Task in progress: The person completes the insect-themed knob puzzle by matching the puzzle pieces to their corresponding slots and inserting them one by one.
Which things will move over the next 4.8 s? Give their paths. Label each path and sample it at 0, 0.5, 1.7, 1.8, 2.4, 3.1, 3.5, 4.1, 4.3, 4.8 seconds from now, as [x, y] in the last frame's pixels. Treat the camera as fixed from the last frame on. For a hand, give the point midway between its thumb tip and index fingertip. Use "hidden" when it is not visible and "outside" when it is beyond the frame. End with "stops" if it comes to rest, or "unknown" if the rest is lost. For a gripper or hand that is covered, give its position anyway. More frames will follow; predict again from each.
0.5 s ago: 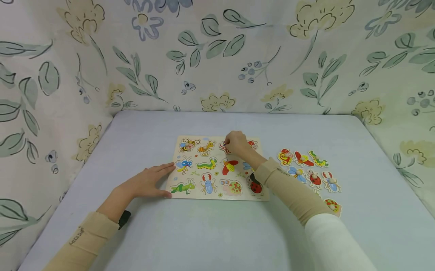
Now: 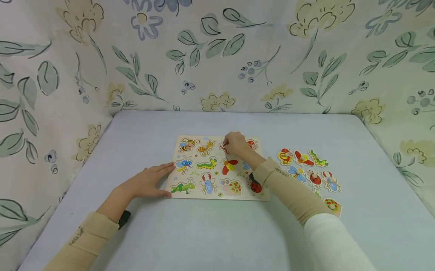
red and yellow round bug puzzle piece: [285, 157] [285, 157] [285, 157] [285, 157] [285, 157] [286, 157] [285, 157] [277, 155] [274, 155] [271, 153]
right hand: [224, 146] [226, 143] [253, 144] [257, 144] [278, 150] [286, 155] [285, 154] [277, 152] [275, 152] [271, 151]

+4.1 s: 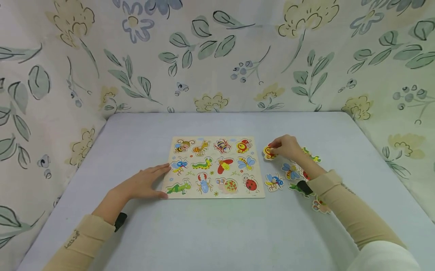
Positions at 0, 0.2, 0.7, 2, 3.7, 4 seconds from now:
red and yellow round bug puzzle piece: [270, 153] [267, 153] [264, 151] [255, 149] [243, 146] [243, 146]
right hand: [271, 150] [269, 150] [265, 149] [256, 147] [244, 143] [244, 143]

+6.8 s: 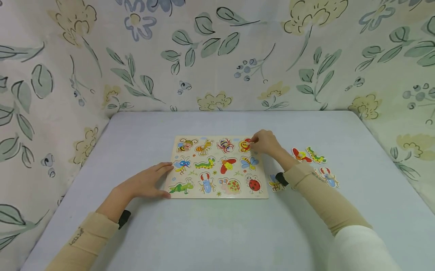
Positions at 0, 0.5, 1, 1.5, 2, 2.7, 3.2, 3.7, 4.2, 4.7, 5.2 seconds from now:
blue fly puzzle piece: [276, 183] [276, 183] [276, 183] [276, 183] [276, 183] [275, 181] [270, 177] [260, 174] [253, 172] [251, 172] [247, 171]
right hand: [252, 144] [271, 147] [278, 166] [275, 181] [275, 184] [274, 180] [270, 176] [261, 174] [254, 173] [252, 173] [246, 173]

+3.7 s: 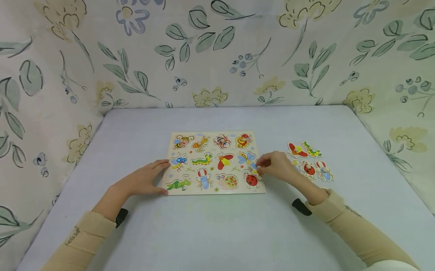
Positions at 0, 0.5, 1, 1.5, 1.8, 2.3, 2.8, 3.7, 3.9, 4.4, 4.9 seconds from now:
blue fly puzzle piece: [257, 169] [250, 168] [248, 167] [244, 166] [240, 165] [234, 165] [227, 164] [205, 163] [202, 163] [186, 161] [180, 161]
right hand: [258, 169] [251, 168] [249, 168] [243, 168] [240, 167] [234, 167] [227, 165] [205, 163] [201, 163] [186, 160] [179, 161]

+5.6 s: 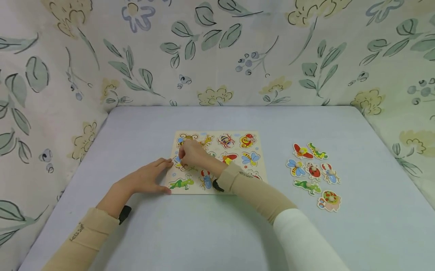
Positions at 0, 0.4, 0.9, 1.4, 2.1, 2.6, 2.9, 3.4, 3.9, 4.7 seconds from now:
right hand: [180, 162] [179, 162] [179, 163] [195, 159] [243, 159] [271, 158] [293, 155] [309, 162] [323, 156] [317, 149]

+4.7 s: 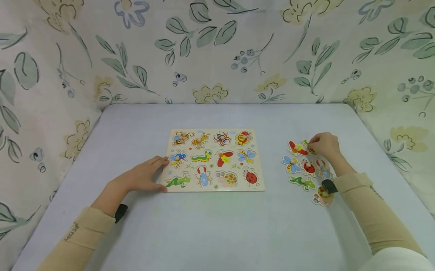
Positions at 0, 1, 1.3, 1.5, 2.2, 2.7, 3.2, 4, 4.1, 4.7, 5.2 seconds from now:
green caterpillar puzzle piece: [309, 147] [264, 146] [246, 151] [234, 154] [213, 152] [206, 154] [200, 156] stops
right hand: [311, 145] [264, 146] [246, 152] [235, 156] [216, 155] [206, 156] [200, 157] stops

